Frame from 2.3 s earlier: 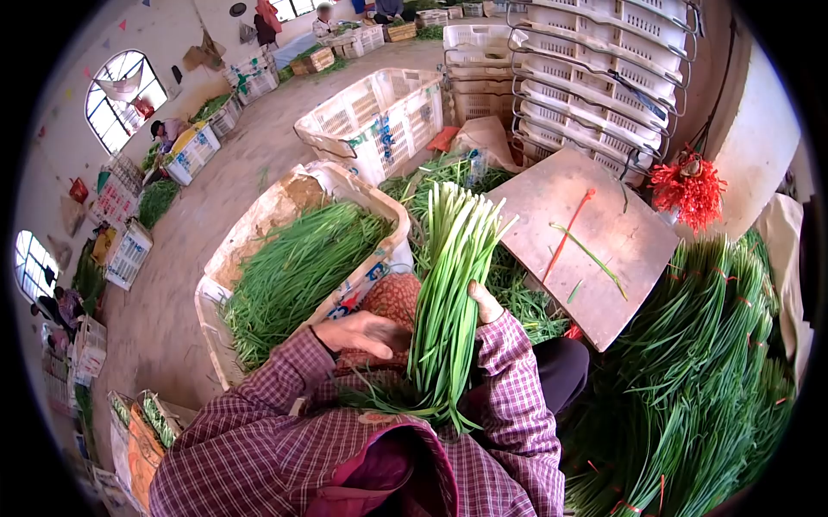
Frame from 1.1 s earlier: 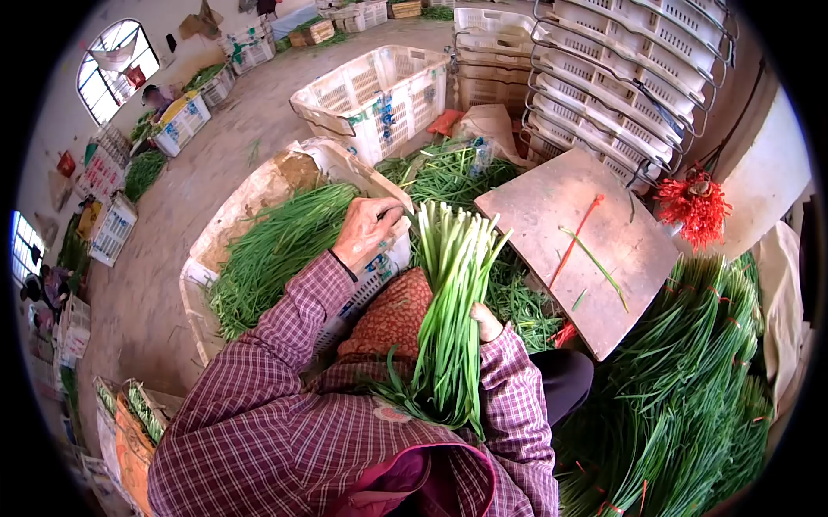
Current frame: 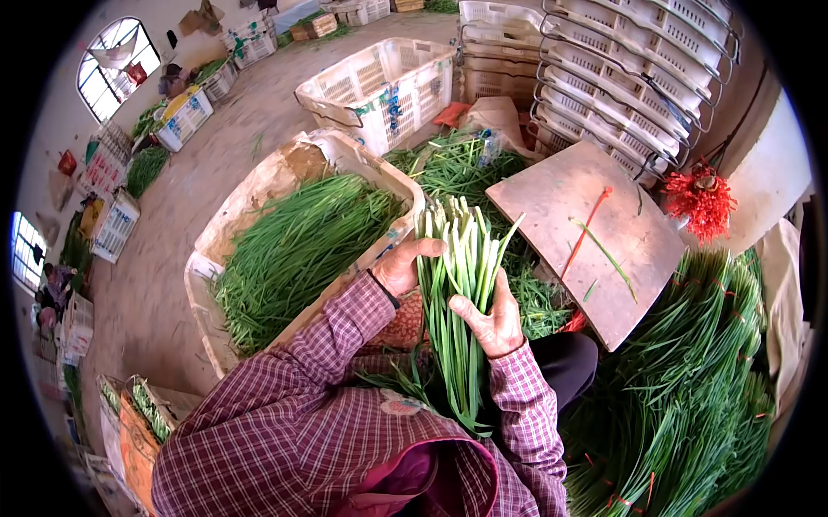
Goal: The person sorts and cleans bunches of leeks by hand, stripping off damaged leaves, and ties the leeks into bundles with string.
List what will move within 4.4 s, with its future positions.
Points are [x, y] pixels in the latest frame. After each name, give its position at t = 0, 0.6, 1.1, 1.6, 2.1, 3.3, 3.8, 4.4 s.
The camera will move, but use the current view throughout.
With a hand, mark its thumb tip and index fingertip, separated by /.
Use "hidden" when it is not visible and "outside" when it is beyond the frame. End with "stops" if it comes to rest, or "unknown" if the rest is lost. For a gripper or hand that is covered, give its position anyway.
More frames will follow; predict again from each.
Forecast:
bunch of leeks: [458, 310] [453, 315] [450, 317] [447, 318] [453, 320] [466, 318] [470, 318] [466, 286]
left hand: [441, 247]/[460, 220] [439, 251]/[490, 219] [453, 253]/[480, 224] [436, 262]/[472, 234] [435, 268]/[471, 256] [462, 239]/[480, 227] [476, 256]/[485, 232] [407, 173]/[411, 168]
right hand: [450, 300]/[479, 258] [474, 265]/[471, 254] [471, 276]/[488, 273] [697, 208]/[695, 202] [475, 236]/[471, 230] [474, 268]/[503, 221] [495, 245]/[499, 225] [622, 226]/[618, 221]

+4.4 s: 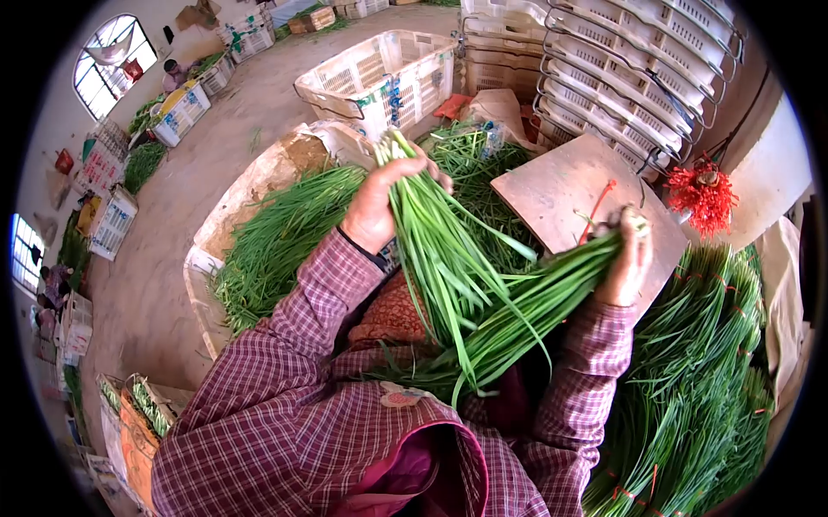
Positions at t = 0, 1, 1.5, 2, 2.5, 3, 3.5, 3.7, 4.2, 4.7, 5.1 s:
bunch of leeks: [479, 278] [422, 252] [400, 248] [433, 267] [449, 289] [407, 210] [395, 193] [404, 199] [411, 199] [402, 220] [405, 229]
long green leek leaf: hidden hidden hidden hidden hidden hidden hidden hidden hidden [468, 190] [554, 204]
left hand: [419, 162]/[422, 158] [425, 166]/[433, 150] [379, 139]/[389, 135] [430, 175]/[458, 167] [461, 204]/[478, 196] [341, 78]/[352, 73] [314, 87]/[330, 83] [336, 96]/[352, 97] [369, 109]/[382, 109] [414, 144]/[416, 121] [412, 152]/[414, 131]
right hand: [632, 219]/[627, 214] [441, 196]/[442, 184] [505, 168]/[512, 157] [437, 148]/[445, 143] [429, 175]/[445, 142] [492, 265]/[490, 244] [581, 256]/[584, 231] [503, 258]/[486, 242] [446, 218]/[456, 211] [513, 221]/[516, 215] [633, 230]/[633, 230]

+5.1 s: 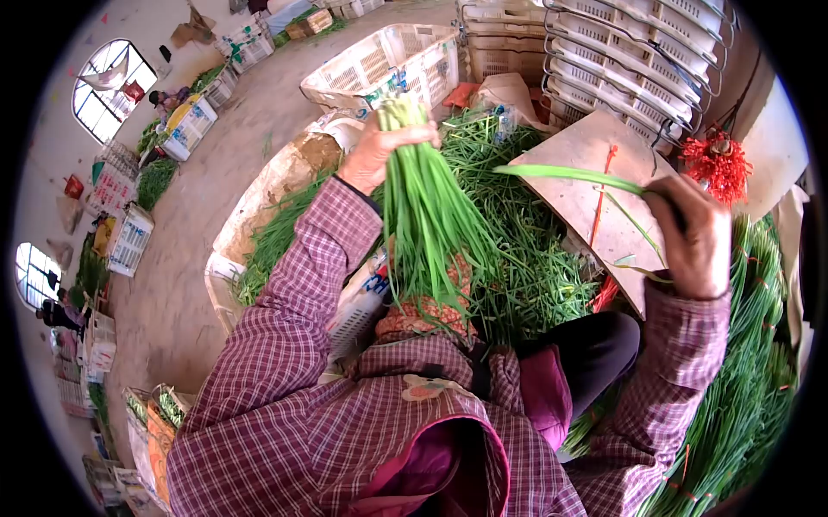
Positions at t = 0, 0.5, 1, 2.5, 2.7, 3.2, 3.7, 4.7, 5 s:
bunch of leeks: [427, 213] [412, 131] [373, 177] [404, 254] [402, 256] [399, 258] [398, 260] [392, 161] [410, 107]
left hand: [428, 134]/[427, 114] [350, 17]/[351, 12] [465, 249]/[470, 247] [462, 350]/[464, 345] [461, 351]/[463, 345] [465, 353]/[462, 348] [465, 355]/[462, 350] [432, 98]/[419, 81] outside
right hand: [657, 195]/[656, 196] [563, 244]/[562, 227] [527, 263]/[523, 253] [453, 252]/[463, 255] [458, 238]/[465, 234] [416, 219]/[412, 213] [415, 227]/[415, 218] [536, 183]/[537, 184] [562, 206]/[563, 215]

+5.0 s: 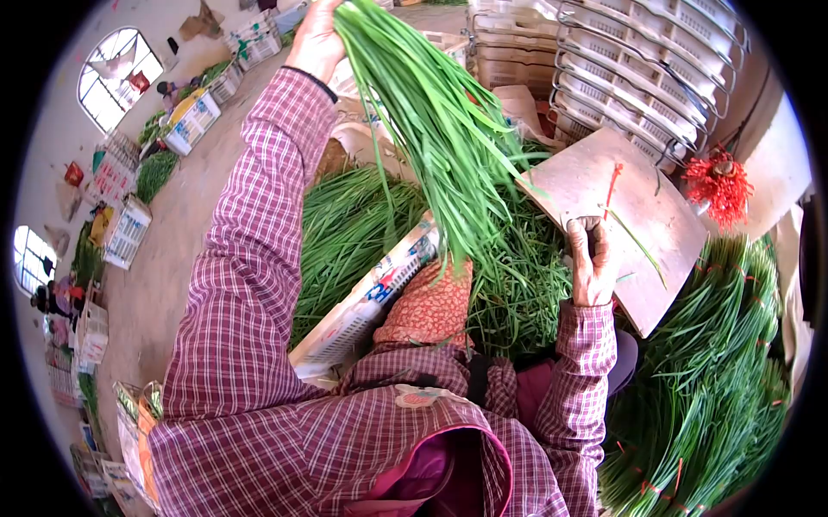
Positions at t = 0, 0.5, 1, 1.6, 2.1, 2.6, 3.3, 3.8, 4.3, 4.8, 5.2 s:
bunch of leeks: [424, 116] [438, 115] [446, 114] [452, 119] [451, 121] [438, 141] [510, 130] [752, 221] [738, 303] [668, 226] [647, 240]
red string: [608, 204] [608, 204] [608, 204] [608, 204] [608, 204] [608, 204] [608, 204] [608, 204] [621, 194] [608, 224] [595, 251]
thin yellow-green leek leaf: [639, 244] [639, 244] [639, 244] [639, 244] [639, 244] [639, 244] [639, 244] [639, 244] [585, 255] hidden hidden
left hand: outside [338, 2]/[347, 6] [354, 11]/[366, 16] [377, 18]/[389, 25] [383, 24]/[391, 34] [337, 28]/[349, 30] [673, 125]/[668, 86] [627, 179]/[625, 177] [615, 218]/[613, 206] [629, 243]/[622, 232] [492, 260]/[495, 250]
right hand: [573, 224]/[572, 233] [574, 266]/[573, 276] [567, 267]/[567, 274] [508, 211]/[507, 200] [483, 208]/[486, 204] [576, 299]/[579, 295] [527, 161]/[629, 109] [770, 203]/[799, 213] [778, 245]/[784, 229] [656, 206]/[671, 164] [627, 226]/[643, 186]

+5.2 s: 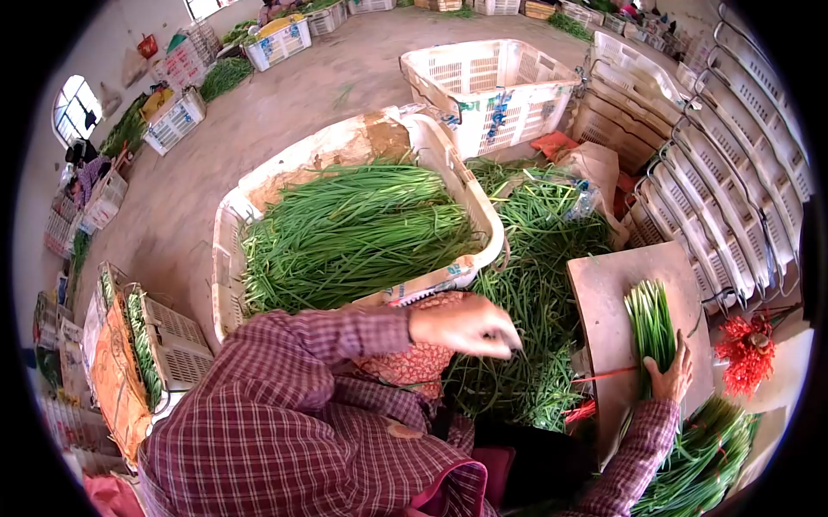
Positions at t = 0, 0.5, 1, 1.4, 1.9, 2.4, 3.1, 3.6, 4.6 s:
bunch of leeks: [657, 359] [656, 452] stops
bunch of leeks: hidden hidden [381, 233] [379, 220] [366, 209] [394, 204] [511, 368] [500, 402] [441, 330]
left hand: [505, 357]/[514, 346] [430, 233]/[419, 201] [433, 239]/[426, 215] [410, 207]/[415, 195] [387, 206]/[393, 181] [365, 255]/[365, 222] [378, 203]/[438, 164] [420, 447]/[463, 434] [392, 372]/[414, 353]
right hand: [647, 363]/[683, 332] [535, 336]/[556, 320] [479, 321]/[488, 301] [454, 260]/[469, 238] [374, 186]/[414, 157] [413, 144]/[437, 132] [674, 303]/[685, 249] [595, 349]/[613, 310] [657, 401]/[646, 391]

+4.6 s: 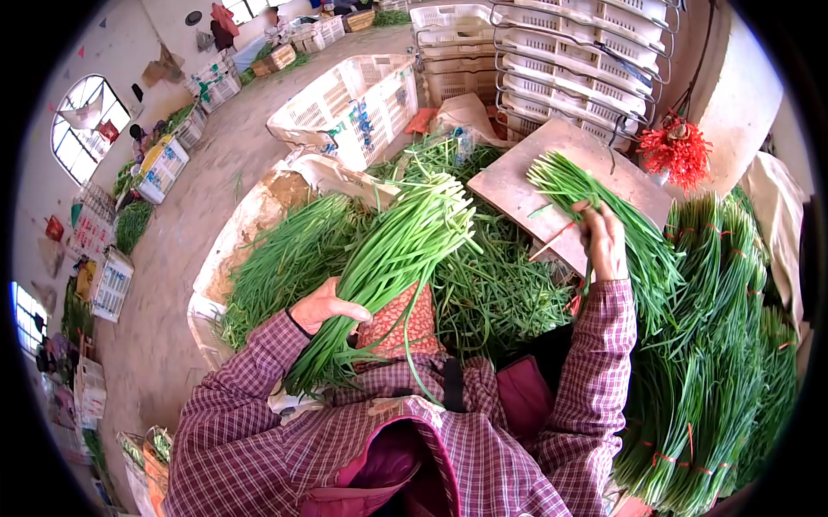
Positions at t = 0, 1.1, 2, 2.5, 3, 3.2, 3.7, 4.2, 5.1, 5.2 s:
bunch of leeks: [382, 265] [384, 266] [382, 264] [381, 262] [377, 259] [370, 262] [378, 266] [413, 252] [384, 267] [383, 265]
left hand: [367, 317]/[376, 297] [370, 316]/[380, 273] [353, 320]/[367, 290] [352, 318]/[366, 296] [356, 315]/[369, 290] [348, 318]/[360, 290] [361, 322]/[372, 284] [399, 291]/[383, 237] [378, 341]/[414, 299] [376, 335]/[410, 293]
right hand: [589, 207]/[575, 208] [459, 244]/[470, 205] [494, 226]/[500, 223] [491, 210]/[499, 211] [475, 228]/[478, 229] [523, 229]/[530, 222] [467, 220]/[475, 207] [405, 252]/[418, 227] [435, 267]/[433, 233] [455, 247]/[458, 220]

